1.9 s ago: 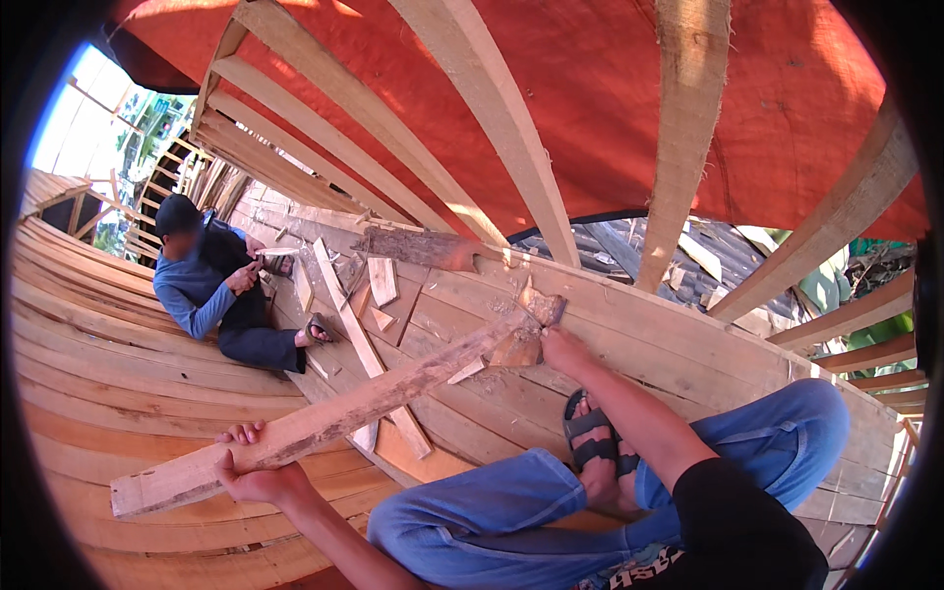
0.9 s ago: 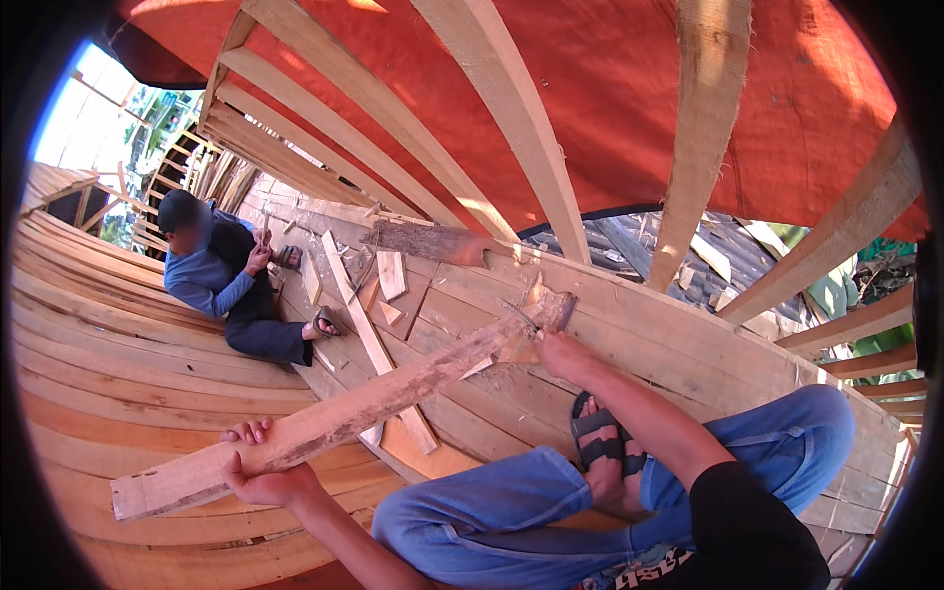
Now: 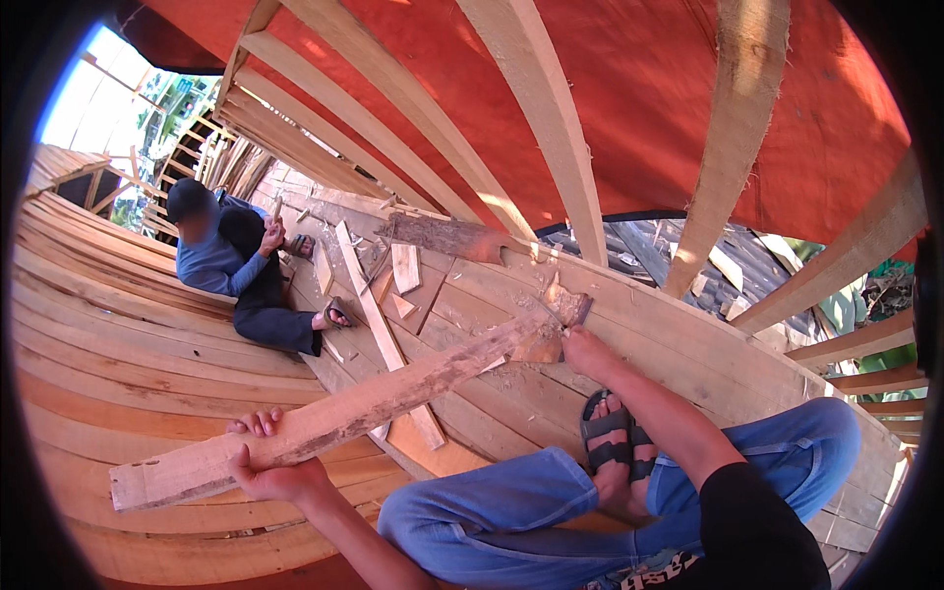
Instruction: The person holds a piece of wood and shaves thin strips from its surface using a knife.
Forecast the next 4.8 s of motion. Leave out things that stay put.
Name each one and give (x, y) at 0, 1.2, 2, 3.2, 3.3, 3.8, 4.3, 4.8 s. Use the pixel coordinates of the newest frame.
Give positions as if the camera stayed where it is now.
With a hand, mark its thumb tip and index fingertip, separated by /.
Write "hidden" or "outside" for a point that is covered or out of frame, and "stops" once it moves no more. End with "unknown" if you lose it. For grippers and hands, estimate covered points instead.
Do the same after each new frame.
curved-blade knife: (561, 326) (516, 351) (465, 398) (450, 404) (446, 406) (473, 383) (516, 366) (500, 364)
right hand: (563, 339)/(570, 341) (532, 362)/(543, 368) (485, 408)/(497, 406) (461, 421)/(473, 417) (460, 420)/(473, 417) (485, 400)/(496, 398) (514, 382)/(523, 380) (517, 374)/(526, 374)

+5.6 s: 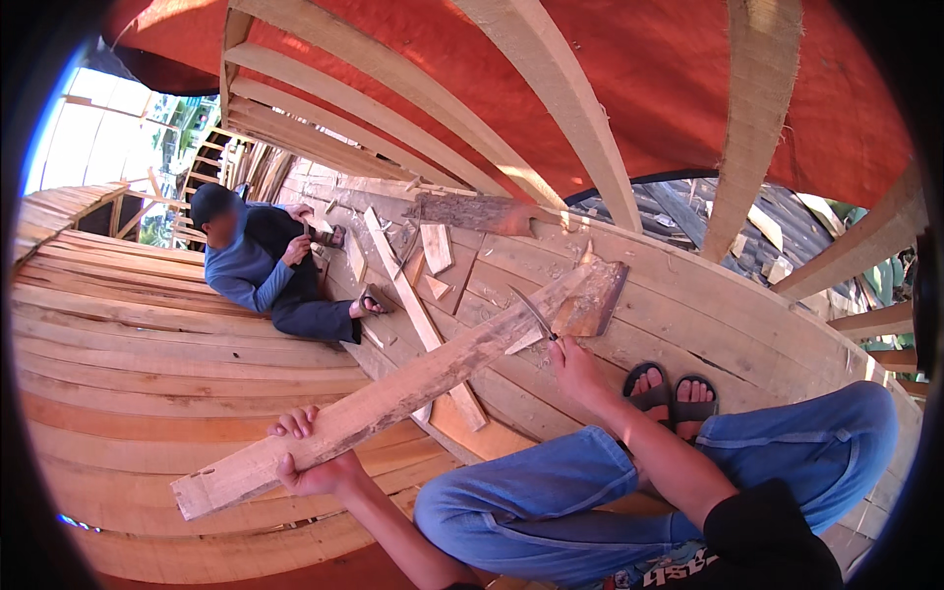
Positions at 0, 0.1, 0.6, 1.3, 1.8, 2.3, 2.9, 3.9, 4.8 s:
curved-blade knife: (547, 330) (538, 336) (514, 355) (539, 348) (527, 350) (521, 349) (521, 348) (544, 335) (567, 337)
right hand: (544, 351)/(557, 353) (545, 349)/(557, 351) (526, 369)/(540, 367) (543, 362)/(555, 366) (533, 366)/(545, 363) (537, 362)/(547, 362) (536, 361)/(550, 363) (539, 358)/(553, 364) (563, 353)/(574, 359)

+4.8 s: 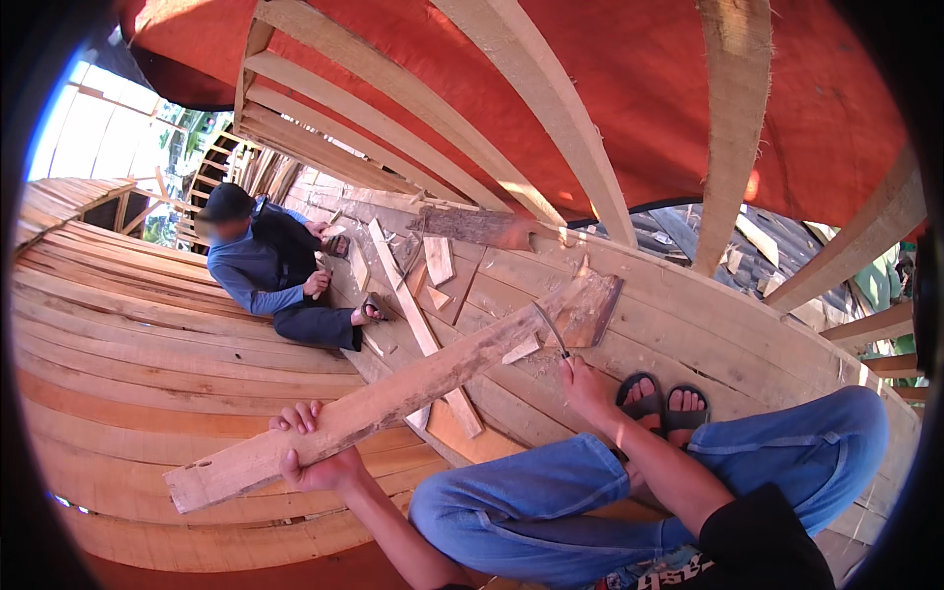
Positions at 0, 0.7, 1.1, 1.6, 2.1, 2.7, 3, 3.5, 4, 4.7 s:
curved-blade knife: (562, 347) (552, 343) (562, 336) (558, 332) (548, 340) (558, 335) (559, 335) (575, 318) (566, 322) (557, 345)
left hand: (291, 453)/(282, 428) (289, 451)/(282, 427) (291, 453)/(281, 428) (287, 458)/(279, 433) (287, 448)/(281, 426) (285, 446)/(282, 425) (284, 445)/(282, 425) (285, 437)/(285, 420) (284, 431)/(288, 421) (288, 425)/(294, 421)
right hand: (558, 362)/(568, 368) (545, 362)/(557, 366) (558, 351)/(567, 358) (562, 346)/(569, 354) (553, 350)/(562, 360) (566, 341)/(574, 350) (567, 341)/(577, 352) (577, 330)/(584, 341) (563, 338)/(572, 346) (563, 350)/(570, 359)

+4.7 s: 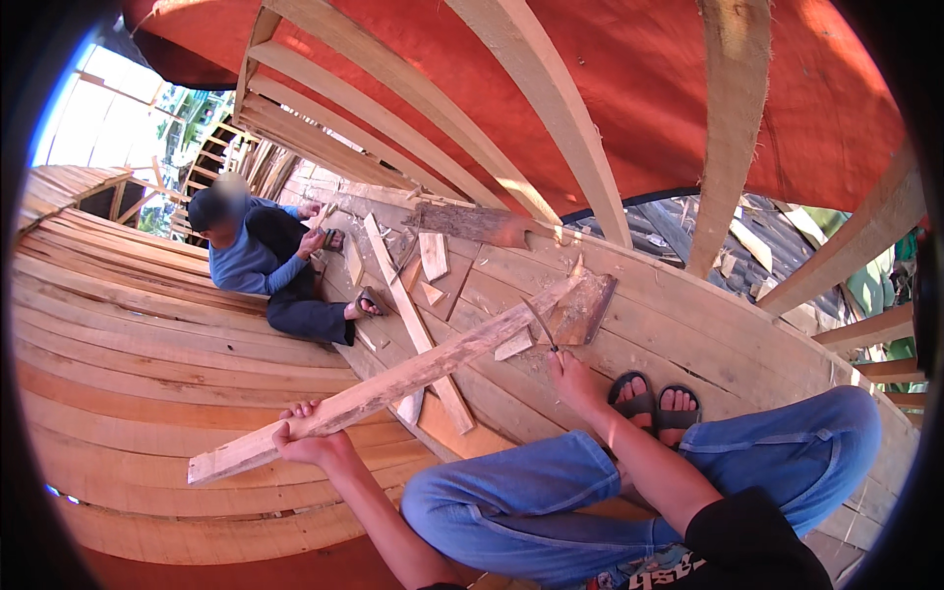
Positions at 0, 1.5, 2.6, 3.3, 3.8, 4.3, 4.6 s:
long tapered wooden plank: (383, 389) (280, 234) (335, 71) (341, 62) (359, 37) (384, 8) outside
curved-blade knife: (550, 342) (534, 315) (644, 220) (650, 224) (645, 223) (631, 228) (631, 233)
left hand: (282, 419)/(288, 414) (125, 133)/(175, 125) (445, 255)/(505, 272) (462, 256)/(523, 275) (479, 251)/(539, 268) (494, 253)/(557, 271) (499, 261)/(566, 287)
right hand: (556, 348)/(563, 357) (517, 393)/(550, 368) (572, 284)/(613, 273) (585, 270)/(619, 277) (586, 270)/(620, 277) (578, 280)/(613, 282) (577, 277)/(609, 282)

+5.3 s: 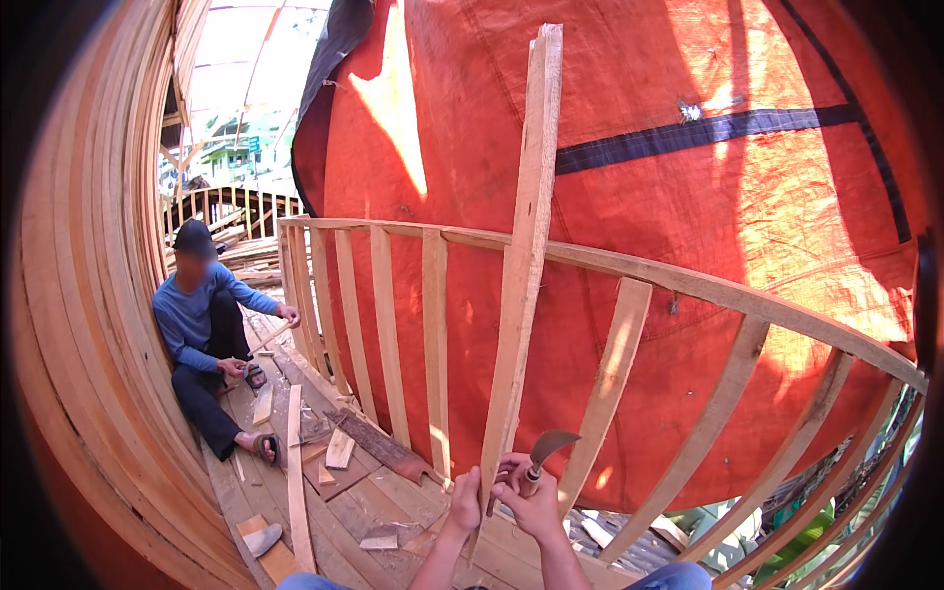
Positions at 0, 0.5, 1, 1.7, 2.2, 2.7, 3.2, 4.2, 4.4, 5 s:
long tapered wooden plank: (519, 302) (523, 305) (570, 287) (572, 287) (556, 291) (532, 325) (495, 350) (383, 445) (356, 463) (344, 452)
curved-blade knife: (535, 466) (553, 470) (588, 468) (602, 460) (599, 459) (597, 465) (601, 469) (575, 488) (546, 496) (502, 488)
left hand: (469, 465)/(499, 486) (473, 471)/(502, 482) (501, 478)/(504, 468) (522, 491)/(518, 471) (511, 495)/(502, 462) outside/(228, 51) (452, 480)/(287, 27) (247, 441)/(239, 390) (339, 473)/(370, 416) (337, 421)/(338, 427)
right hand: (491, 487)/(514, 487) (494, 492)/(526, 489) (531, 472)/(554, 484) (545, 474)/(567, 483) (539, 479)/(565, 487) (534, 488)/(561, 496) (541, 494)/(571, 498) (554, 538)/(572, 520) (540, 548)/(549, 529) (479, 533)/(500, 518)

